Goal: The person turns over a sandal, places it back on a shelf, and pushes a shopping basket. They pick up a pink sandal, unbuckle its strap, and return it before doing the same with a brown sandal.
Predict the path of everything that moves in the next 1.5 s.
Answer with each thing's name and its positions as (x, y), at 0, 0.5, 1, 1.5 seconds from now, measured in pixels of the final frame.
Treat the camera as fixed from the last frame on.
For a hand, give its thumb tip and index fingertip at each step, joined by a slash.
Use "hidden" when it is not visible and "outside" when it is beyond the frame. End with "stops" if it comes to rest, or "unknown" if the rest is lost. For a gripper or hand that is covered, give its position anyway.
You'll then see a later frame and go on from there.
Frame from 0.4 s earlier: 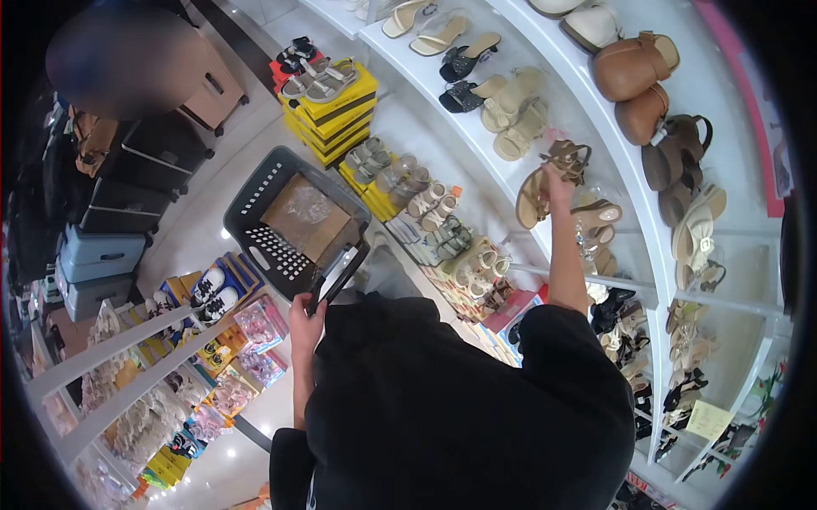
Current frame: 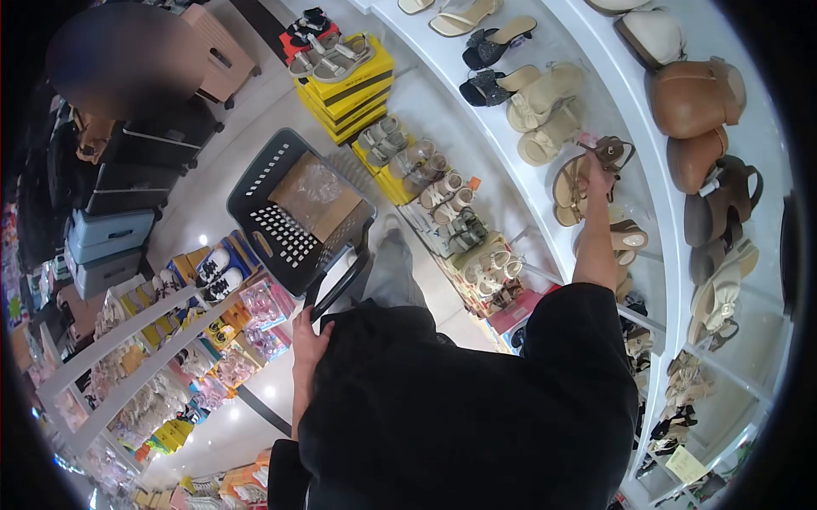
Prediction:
dark gray wheeled shopping basket: (300, 213) (305, 208) (298, 214) (284, 232)
left hand: (332, 323)/(312, 307) (334, 318)/(314, 304) (334, 313)/(318, 301) (337, 304)/(331, 297)
right hand: (587, 150)/(592, 161) (582, 143)/(592, 156) (570, 172)/(587, 173) (348, 299)/(338, 280)

